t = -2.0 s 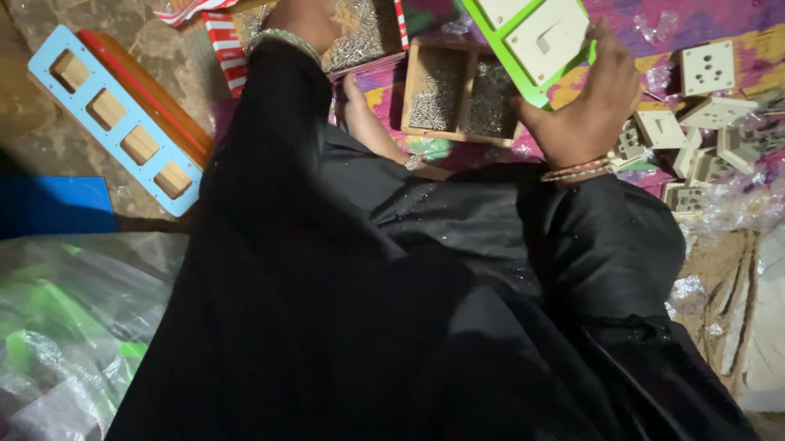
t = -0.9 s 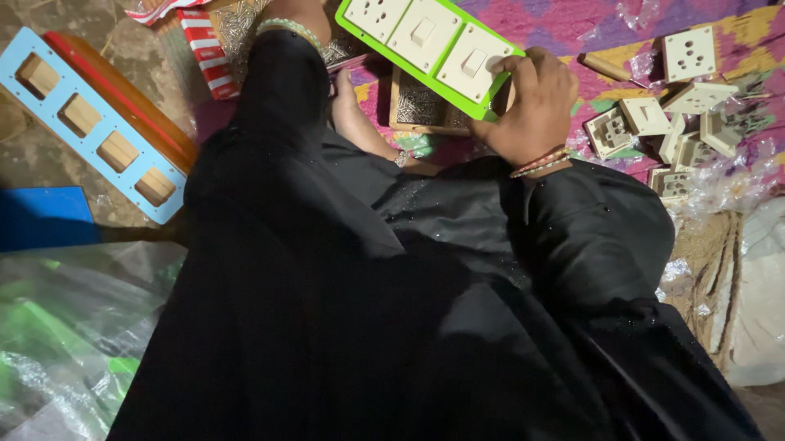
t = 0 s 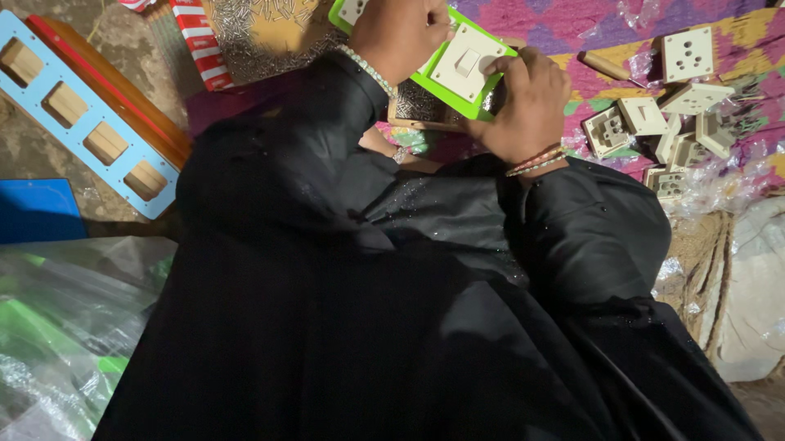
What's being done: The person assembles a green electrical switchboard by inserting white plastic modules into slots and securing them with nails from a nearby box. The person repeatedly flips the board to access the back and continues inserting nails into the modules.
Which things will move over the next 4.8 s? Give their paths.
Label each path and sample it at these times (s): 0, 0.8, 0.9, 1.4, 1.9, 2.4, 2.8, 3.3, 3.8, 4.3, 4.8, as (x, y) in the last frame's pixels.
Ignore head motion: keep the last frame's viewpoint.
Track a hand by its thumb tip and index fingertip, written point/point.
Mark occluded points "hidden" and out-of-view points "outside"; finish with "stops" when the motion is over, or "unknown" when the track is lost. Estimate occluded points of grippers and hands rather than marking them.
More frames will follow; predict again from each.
left hand: (446, 28)/(437, 27) (458, 26)/(449, 26) (460, 24)/(453, 24) (465, 26)/(455, 23) (463, 38)/(460, 31) (449, 53)/(460, 43) (363, 29)/(362, 30) (345, 26)/(343, 28) (349, 26)/(345, 28) (386, 20)/(379, 21) (424, 65)/(423, 59)
right hand: (473, 112)/(499, 68) (472, 116)/(497, 71) (470, 117)/(497, 70) (463, 118)/(497, 67) (463, 116)/(497, 58) (465, 118)/(494, 60) (464, 118)/(493, 64) (456, 118)/(490, 66) stops

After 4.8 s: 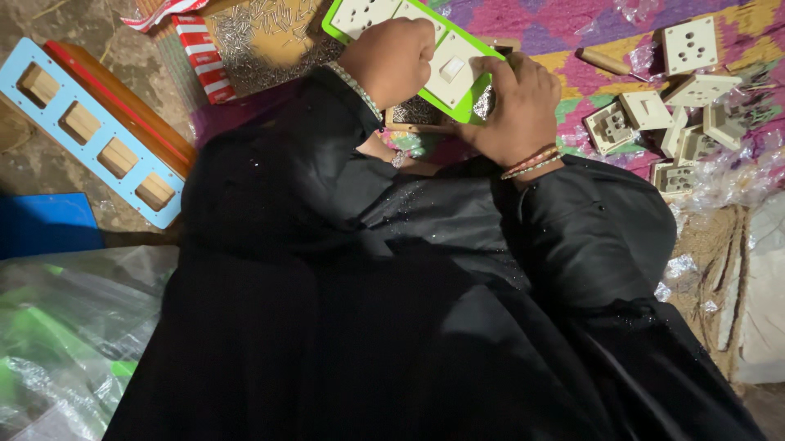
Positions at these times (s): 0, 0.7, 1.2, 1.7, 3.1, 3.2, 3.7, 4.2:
left hand: (421, 62)/(419, 56) (418, 69)/(429, 66) (428, 80)/(426, 77) (431, 78)/(426, 79) (314, 39)/(307, 43) (316, 38)/(309, 43) (318, 18)/(307, 28) (431, 28)/(435, 17)
right hand: (456, 119)/(484, 60) (460, 124)/(484, 60) (461, 117)/(483, 62) (461, 122)/(482, 66) (460, 124)/(486, 82) (458, 124)/(485, 83) (461, 126)/(482, 88) (459, 126)/(480, 88)

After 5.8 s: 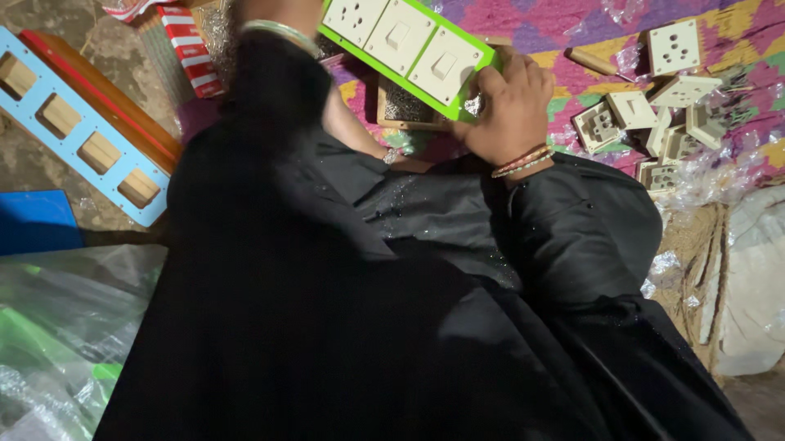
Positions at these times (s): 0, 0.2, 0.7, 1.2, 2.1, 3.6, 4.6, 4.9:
green switchboard with white modules: (417, 49) (416, 48) (416, 51) (415, 52) (418, 44) (470, 59) (509, 33) (553, 53)
right hand: (455, 120)/(478, 77) (452, 117)/(479, 78) (451, 121)/(478, 84) (449, 123)/(476, 82) (451, 121)/(477, 87) (462, 178)/(502, 109) (480, 148)/(520, 79) (509, 134)/(560, 61)

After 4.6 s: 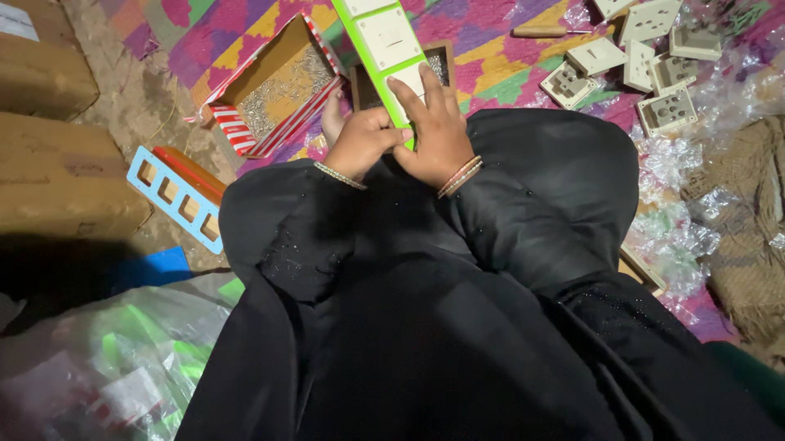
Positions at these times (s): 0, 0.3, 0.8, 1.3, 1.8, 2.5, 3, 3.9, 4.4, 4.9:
green switchboard with white modules: (391, 55) (422, 55) (463, 67) (450, 67) (444, 69) (423, 75) (421, 77) (418, 83) stops
left hand: (407, 133)/(412, 127) (404, 106)/(403, 115) (417, 120)/(419, 114) (434, 116)/(429, 115) (417, 134)/(420, 125) (408, 78)/(407, 74) (409, 80)/(409, 77) stops
right hand: (399, 142)/(393, 81) (422, 125)/(429, 58) (454, 103)/(473, 37) (445, 111)/(460, 48) (441, 115)/(452, 56) (427, 120)/(427, 66) (423, 122)/(424, 70) (424, 129)/(424, 79) stops

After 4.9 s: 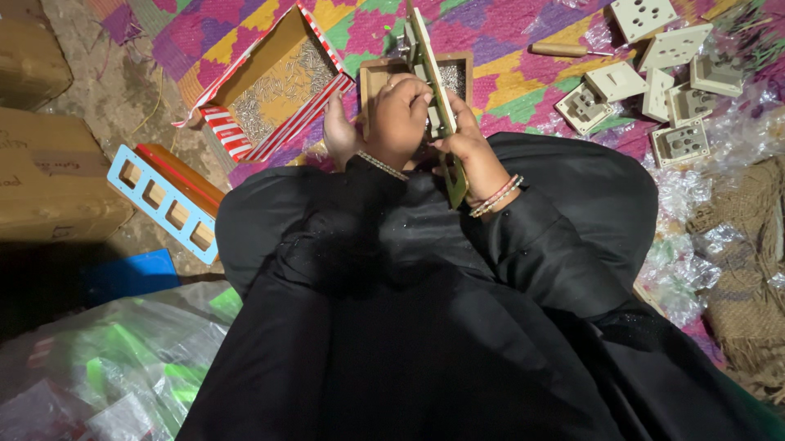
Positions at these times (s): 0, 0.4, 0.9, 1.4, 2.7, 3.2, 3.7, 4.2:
green switchboard with white modules: (437, 94) (437, 94) (437, 92) (439, 96) (512, 75) (513, 57) (495, 56) (487, 56)
wooden two-compartment tray: (416, 94) (416, 94) (416, 94) (416, 94) (417, 100) (416, 28) (394, 22) (371, 16)
left hand: (426, 95)/(426, 92) (429, 98)/(425, 97) (430, 100)/(427, 96) (429, 105)/(430, 98) (411, 144)/(408, 137) (408, 62)/(410, 58) unknown
right hand: (441, 144)/(440, 89) (442, 144)/(442, 90) (440, 145)/(436, 91) (441, 146)/(440, 91) (510, 107)/(531, 41) (510, 101)/(534, 32) (498, 100)/(514, 39) (492, 103)/(507, 46)

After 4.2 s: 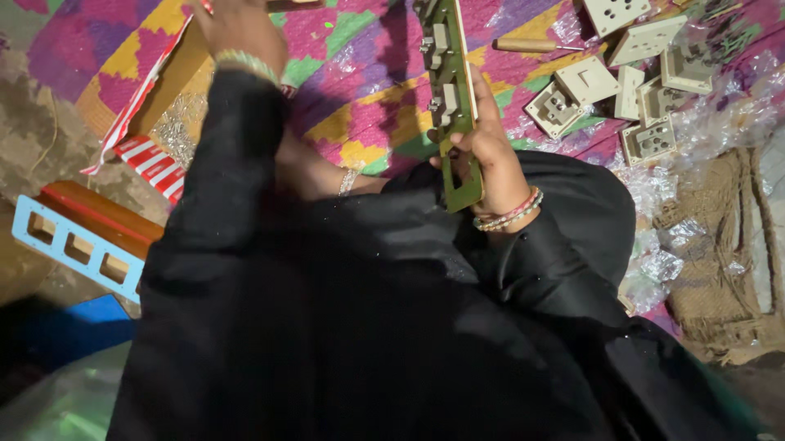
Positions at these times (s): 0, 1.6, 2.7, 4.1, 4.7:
green switchboard with white modules: (449, 81) (424, 101) (445, 105) (477, 95) (468, 105)
left hand: (272, 25)/outside (237, 121)/(236, 124) (249, 124)/(247, 128) (246, 119)/(249, 121) (250, 125)/(256, 125)
right hand: (460, 141)/(470, 66) (448, 143)/(443, 83) (458, 138)/(464, 84) (457, 140)/(477, 82) (454, 146)/(474, 88)

